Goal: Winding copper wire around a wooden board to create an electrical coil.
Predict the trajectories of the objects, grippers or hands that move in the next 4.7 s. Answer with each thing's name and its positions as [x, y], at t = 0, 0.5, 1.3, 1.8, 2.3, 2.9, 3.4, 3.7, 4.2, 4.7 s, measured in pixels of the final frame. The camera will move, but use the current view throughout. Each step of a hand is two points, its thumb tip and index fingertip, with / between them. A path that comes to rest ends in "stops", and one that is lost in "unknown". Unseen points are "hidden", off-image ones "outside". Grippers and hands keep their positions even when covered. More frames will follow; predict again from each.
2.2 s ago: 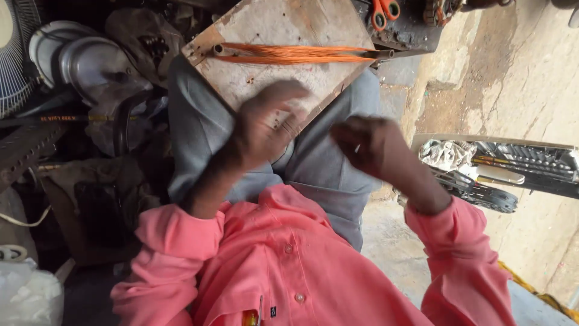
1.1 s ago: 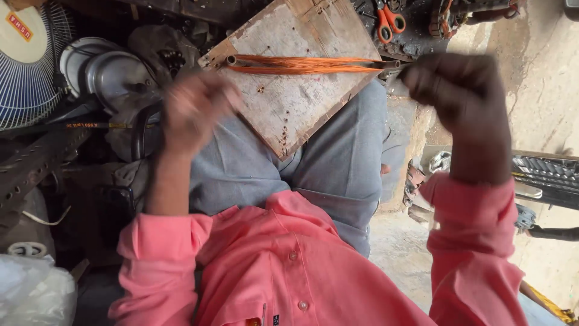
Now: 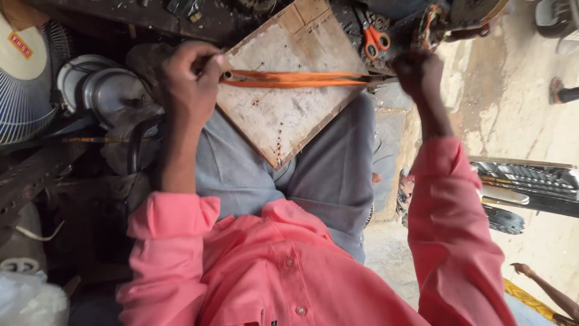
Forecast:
copper wire coil: [297, 79] [308, 73] [305, 72] [302, 71] [306, 79] [296, 79] [297, 79] [296, 75] [300, 87] [293, 79]
left hand: [219, 58]/[216, 53] [269, 156]/[267, 150] [272, 164]/[276, 157] [237, 79]/[234, 73] [221, 90]/[221, 85] [314, 160]/[337, 152] [216, 58]/[220, 54] [267, 102]/[272, 93] [220, 70]/[220, 67] [307, 166]/[324, 159]
right hand: [393, 61]/[398, 60] [395, 134]/[388, 130] [383, 164]/[369, 152] [375, 119]/[375, 116] [380, 70]/[380, 68] [335, 212]/[326, 200] [391, 41]/[390, 43] [348, 161]/[342, 152] [369, 42]/[371, 44] [326, 208]/[316, 201]

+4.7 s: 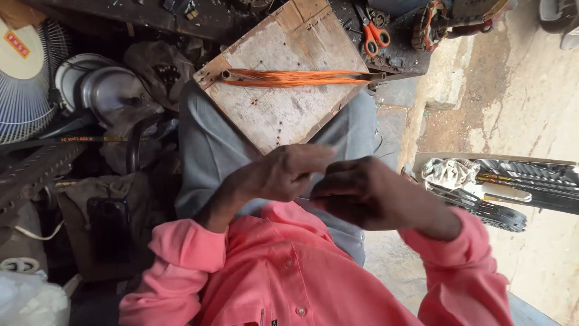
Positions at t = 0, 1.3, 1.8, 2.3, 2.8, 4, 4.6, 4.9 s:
left hand: [309, 166]/[326, 160] [220, 55]/[220, 51] [287, 168]/[285, 159] [207, 52]/[206, 48] [250, 120]/[247, 116] [321, 134]/[339, 122] [212, 46]/[211, 43] [243, 84]/[242, 79]
right hand: [327, 209]/[318, 202] [399, 58]/[403, 62] [361, 165]/[349, 169] [395, 73]/[396, 74] [367, 124]/[361, 123] [328, 172]/[332, 165] [375, 31]/[376, 31] [361, 126]/[360, 123]

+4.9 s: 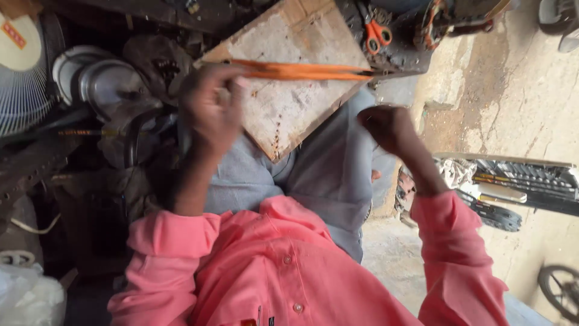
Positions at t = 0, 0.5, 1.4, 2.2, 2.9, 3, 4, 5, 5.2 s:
copper wire coil: [297, 71] [301, 69] [307, 72] [294, 78] [291, 74] [287, 77] [296, 79] [307, 77] [301, 73]
left hand: [242, 78]/[241, 73] [202, 43]/[201, 37] [219, 56]/[220, 52] [247, 131]/[246, 121] [298, 128]/[315, 118] [304, 161]/[322, 155] [312, 164]/[326, 150] [257, 159]/[260, 154] [207, 45]/[207, 39]
right hand: [363, 121]/[362, 117] [385, 36]/[386, 41] [384, 11]/[386, 20] [370, 123]/[367, 113] [323, 173]/[317, 166] [322, 187]/[313, 182] [323, 185]/[318, 179] [385, 141]/[372, 140] [395, 24]/[403, 35]

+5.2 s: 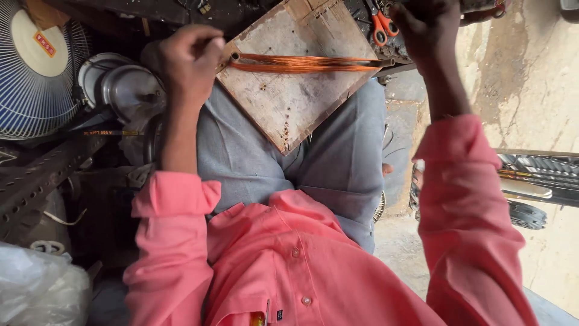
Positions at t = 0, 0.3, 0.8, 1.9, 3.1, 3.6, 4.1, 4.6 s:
copper wire coil: [305, 64] [300, 55] [313, 68] [298, 62] [309, 63] [309, 64] [312, 66] [318, 76]
left hand: [215, 41]/[214, 36] [259, 77]/[267, 68] [231, 54]/[229, 53] [226, 39]/[227, 38] [361, 53]/[368, 38] [370, 51]/[364, 52] [380, 72]/[377, 71] [370, 86]/[373, 86]
right hand: [395, 11]/[404, 22] [352, 131]/[350, 129] [406, 25]/[403, 26] [382, 92]/[382, 92] [378, 92]/[379, 87] [371, 92]/[371, 88] [371, 106]/[372, 103] [409, 80]/[399, 75]

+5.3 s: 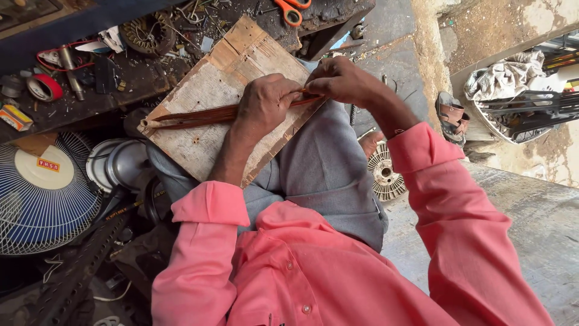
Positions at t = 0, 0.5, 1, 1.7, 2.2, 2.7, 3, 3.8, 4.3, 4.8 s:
left hand: [298, 96]/[298, 87] [292, 92]/[294, 95] [290, 95]/[288, 104] [285, 106]/[286, 108] [290, 90]/[289, 95] [290, 92]/[285, 88] [290, 87]/[286, 86] [288, 80]/[287, 71] [290, 76]/[286, 75] [290, 74]/[283, 72]
right hand: [309, 89]/[307, 90] [310, 92]/[314, 97] [208, 70]/[181, 53] outside [385, 82]/[378, 82] [297, 88]/[298, 77] [305, 88]/[292, 76] [302, 90]/[294, 77] [301, 93]/[300, 81] [298, 92]/[295, 86]

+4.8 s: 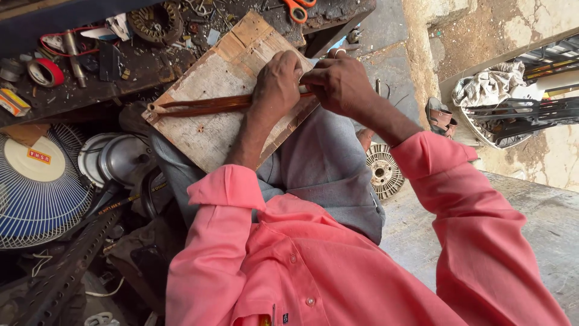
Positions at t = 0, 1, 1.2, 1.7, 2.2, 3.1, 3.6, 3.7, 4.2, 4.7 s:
left hand: [300, 69]/[294, 67] [309, 88]/[302, 83] [307, 92]/[300, 85] [305, 93]/[301, 89] [301, 84]/[306, 67] [306, 87]/[299, 63] [307, 91]/[305, 57] [307, 91]/[307, 54] [299, 77]/[296, 52] [300, 83]/[293, 56]
right hand: [308, 87]/[305, 81] [322, 79]/[327, 83] [319, 93]/[333, 98] [317, 95]/[313, 90] [309, 91]/[309, 88] [309, 91]/[314, 88] [314, 93]/[311, 91] [314, 92]/[312, 90] [311, 103]/[313, 100] [304, 93]/[307, 84]

